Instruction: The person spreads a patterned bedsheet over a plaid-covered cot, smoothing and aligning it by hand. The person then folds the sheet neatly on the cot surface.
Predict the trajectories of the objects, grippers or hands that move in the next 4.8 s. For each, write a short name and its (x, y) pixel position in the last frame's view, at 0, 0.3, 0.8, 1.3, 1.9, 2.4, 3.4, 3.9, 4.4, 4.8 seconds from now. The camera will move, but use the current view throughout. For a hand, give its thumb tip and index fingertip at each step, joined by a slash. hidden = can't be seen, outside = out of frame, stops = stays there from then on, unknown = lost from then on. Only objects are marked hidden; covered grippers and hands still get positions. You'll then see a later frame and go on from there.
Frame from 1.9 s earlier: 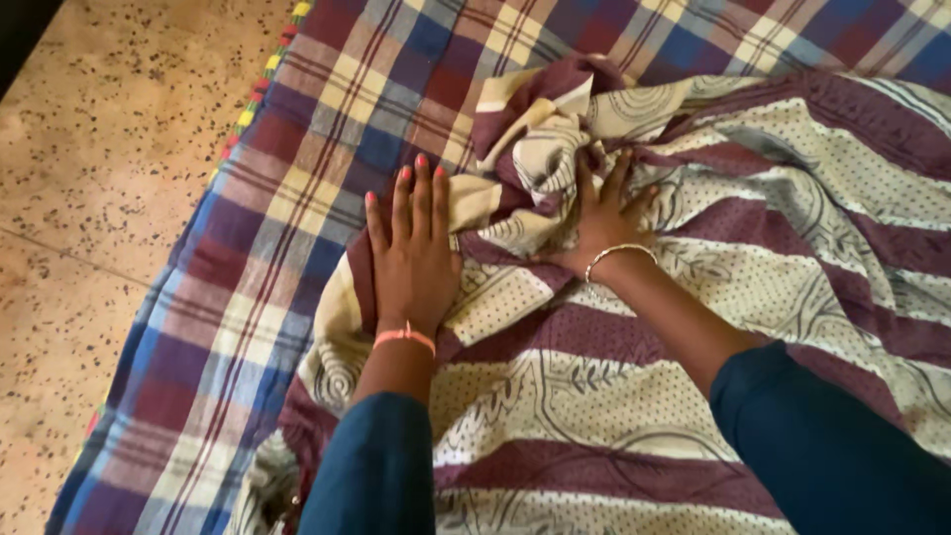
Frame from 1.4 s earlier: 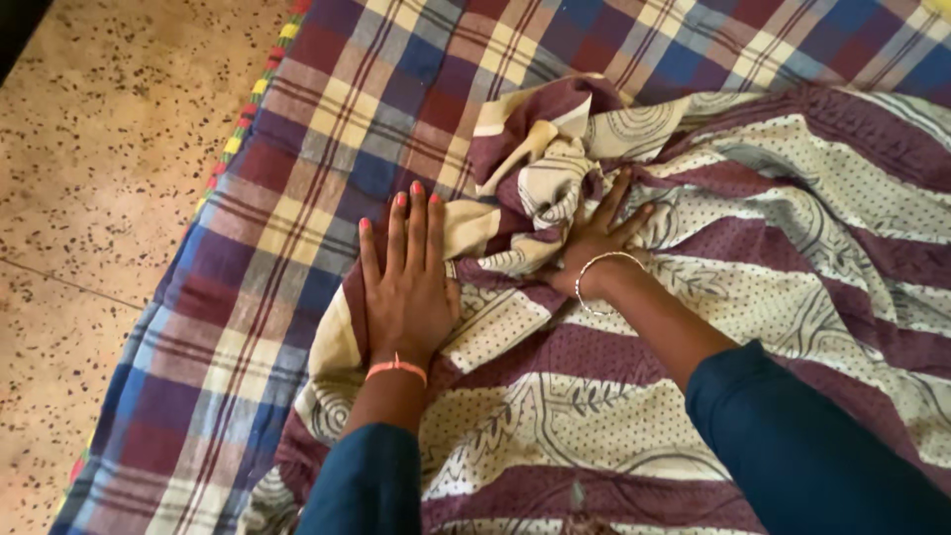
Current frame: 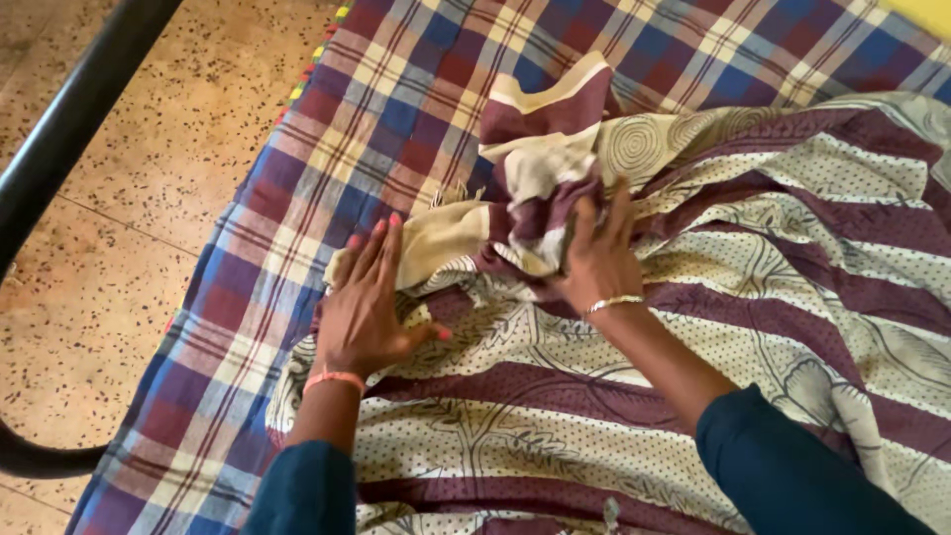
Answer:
maroon and cream striped floral bedsheet: (624, 357) (613, 372) (574, 379) (442, 325) (497, 385) (530, 408) (466, 437) (434, 461) (420, 361) (391, 274)
left hand: (453, 337)/(388, 217) (405, 358)/(300, 252) (319, 365)/(303, 318) (166, 354)/(121, 338) (252, 439)/(95, 448) (286, 487)/(279, 478) outside outside/(64, 493) (272, 289)/(197, 226) (311, 155)/(251, 85)
right hand: (547, 279)/(588, 197) (520, 315)/(567, 206) (561, 276)/(573, 253) (390, 162)/(423, 80) (355, 486)/(363, 437) outside/(350, 502) outside outside/(236, 505) (400, 253)/(402, 207) (424, 152)/(459, 96)

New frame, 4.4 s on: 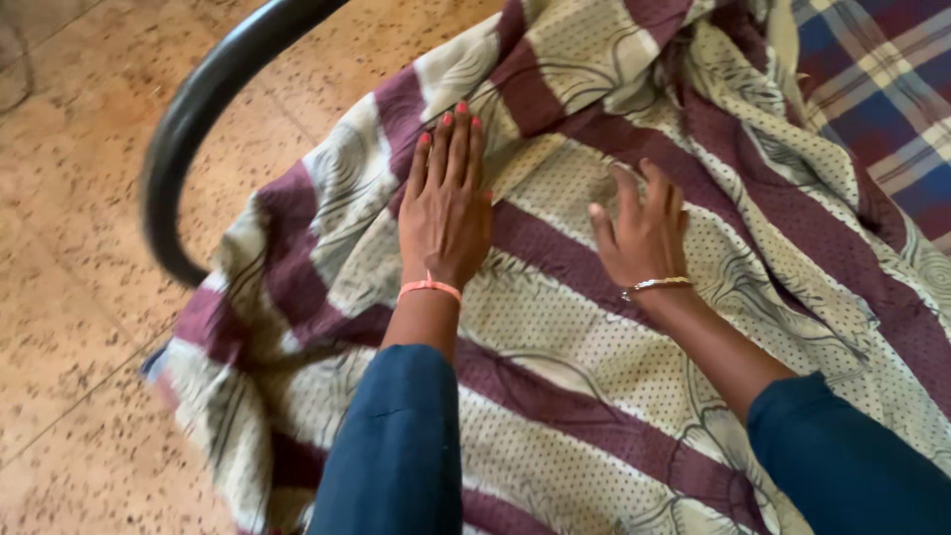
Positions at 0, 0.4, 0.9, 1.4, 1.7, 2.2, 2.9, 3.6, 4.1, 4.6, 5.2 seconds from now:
maroon and cream striped floral bedsheet: (580, 305) (563, 225) (571, 176) (566, 183) (567, 183) (555, 183) (577, 179) (615, 138) (608, 136) (620, 110) (615, 105)
left hand: (491, 191)/(475, 113) (549, 97)/(534, 20) (553, 59)/outside (551, 64)/outside (551, 60)/outside (554, 55)/outside (598, 57)/outside (618, 43)/outside (614, 42)/outside (618, 42)/outside (622, 28)/outside
right hand: (592, 208)/(610, 169) (633, 133)/(681, 97) (619, 131)/(688, 83) (616, 137)/(686, 91) (619, 132)/(686, 92) (623, 130)/(683, 86) (619, 124)/(680, 78) (701, 25)/outside (710, 15)/outside outside outside

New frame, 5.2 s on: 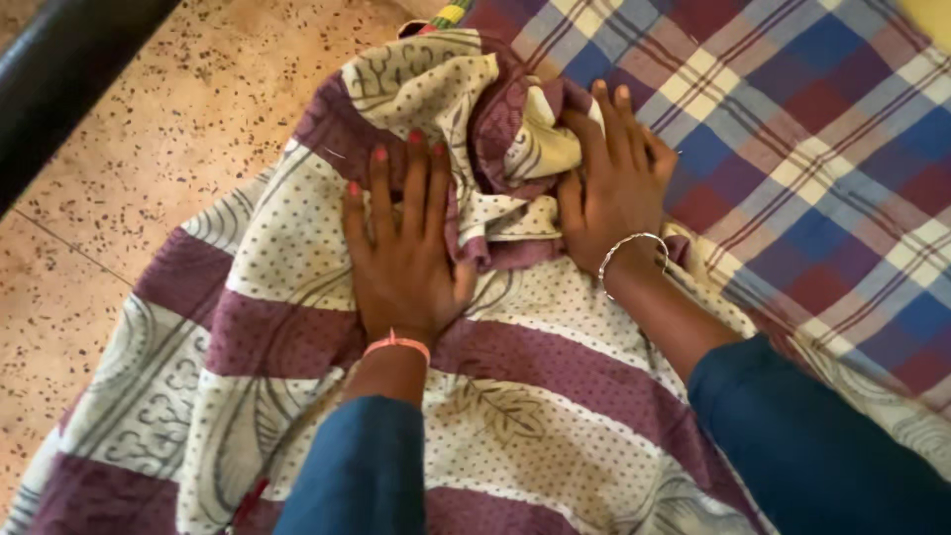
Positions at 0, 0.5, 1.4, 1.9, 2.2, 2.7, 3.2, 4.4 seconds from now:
maroon and cream striped floral bedsheet: (468, 364) (466, 351) (484, 302) (466, 306) (465, 296) (447, 244) (450, 264) (451, 280)
left hand: (471, 231)/(436, 136) (474, 234)/(433, 133) (501, 162)/(429, 43) (500, 161)/(419, 65) (513, 152)/(423, 55) (485, 172)/(418, 79) (473, 144)/(413, 45) (471, 124)/(402, 19)
right hand: (571, 167)/(572, 109) (575, 159)/(571, 98) (555, 190)/(576, 124) (563, 191)/(573, 115) (564, 196)/(572, 111) (549, 187)/(558, 116) (529, 169)/(547, 101) (515, 148)/(543, 82)

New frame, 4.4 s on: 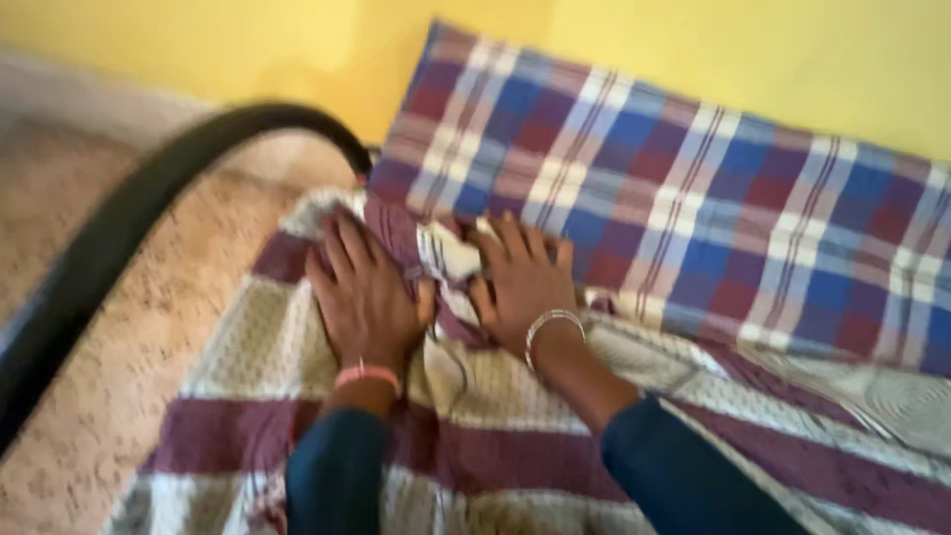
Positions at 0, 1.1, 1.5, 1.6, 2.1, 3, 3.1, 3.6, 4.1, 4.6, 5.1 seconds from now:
maroon and cream striped floral bedsheet: (461, 416) (556, 417) (609, 462) (612, 470) (618, 468) (637, 448) (626, 434) (640, 422) (655, 429) (647, 378) (656, 384)
left hand: (429, 271)/(349, 210) (432, 243)/(373, 178) (501, 212)/(494, 164) (474, 166)/(481, 129) (427, 118)/(434, 85) (527, 145)/(533, 140) (494, 97)/(505, 108) (443, 204)/(386, 160) (505, 217)/(470, 179) (440, 322)/(419, 217) (477, 200)/(438, 151)
right hand: (475, 276)/(478, 220) (563, 204)/(542, 185) (638, 134)/(628, 80) (650, 143)/(655, 75) (648, 300)/(664, 241) (682, 246)/(759, 165) (644, 280)/(694, 225) (902, 95)/(900, 73) (820, 215)/(805, 239) (850, 66)/(887, 38) (909, 159)/(911, 152)

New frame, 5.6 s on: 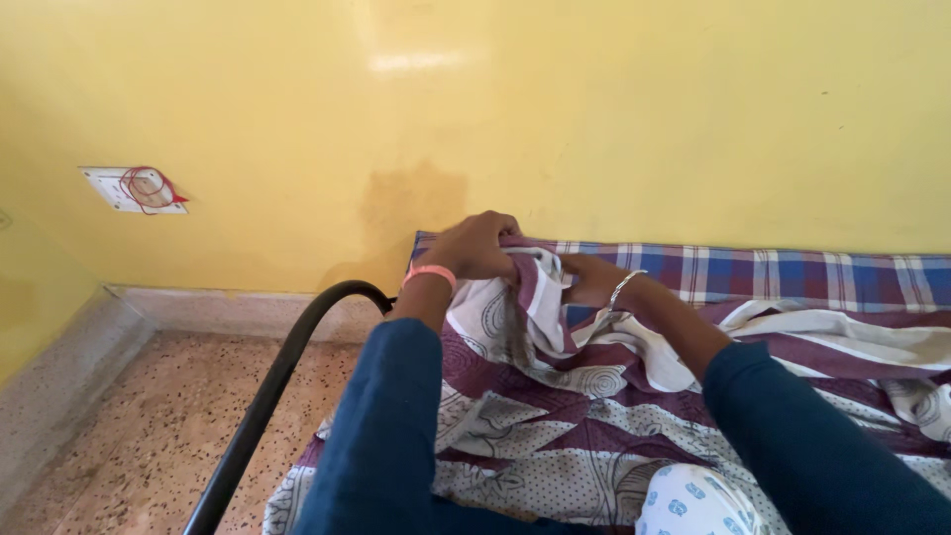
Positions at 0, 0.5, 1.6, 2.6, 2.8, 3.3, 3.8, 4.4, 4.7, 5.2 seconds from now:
maroon and cream striped floral bedsheet: (580, 401) (573, 386) (524, 324) (530, 382) (528, 388) (518, 394) (543, 404) (558, 405) (552, 393) (565, 351)
left hand: (509, 279)/(509, 246) (414, 268)/(412, 258) (398, 256)/(343, 245) (457, 330)/(440, 297) (458, 318)/(437, 283) (483, 336)/(431, 304) (412, 301)/(403, 295) (487, 307)/(474, 274) (466, 276)/(470, 272) (500, 231)/(482, 214)
right hand: (554, 300)/(543, 266) (636, 251)/(644, 238) (553, 200)/(577, 162) (497, 335)/(499, 285) (498, 337)/(500, 287) (509, 340)/(512, 293) (615, 316)/(608, 296) (712, 330)/(735, 316) (709, 304)/(712, 298) (738, 232)/(751, 229)

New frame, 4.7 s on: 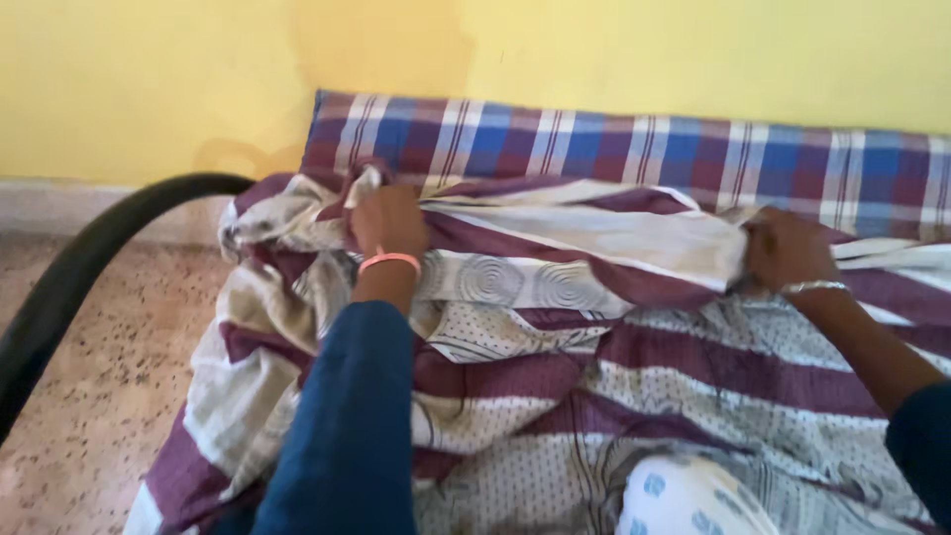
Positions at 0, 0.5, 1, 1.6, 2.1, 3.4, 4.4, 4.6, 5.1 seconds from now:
maroon and cream striped floral bedsheet: (542, 372) (557, 310) (558, 321) (547, 333) (527, 295) (485, 267) (493, 266) (493, 267) (488, 261)
left hand: (409, 209)/(414, 201) (458, 135)/(428, 106) (406, 159)/(389, 140) (343, 219)/(329, 211) (374, 195)/(338, 182) (377, 178)/(336, 144) (382, 177)/(330, 133) stops
right hand: (759, 235)/(759, 226) (808, 128)/(825, 123) (570, 203)/(611, 151) (715, 80)/(704, 109) (532, 181)/(548, 129) (457, 181)/(474, 110) (443, 145)/(489, 120) (442, 146)/(486, 128) (444, 162)/(483, 143)

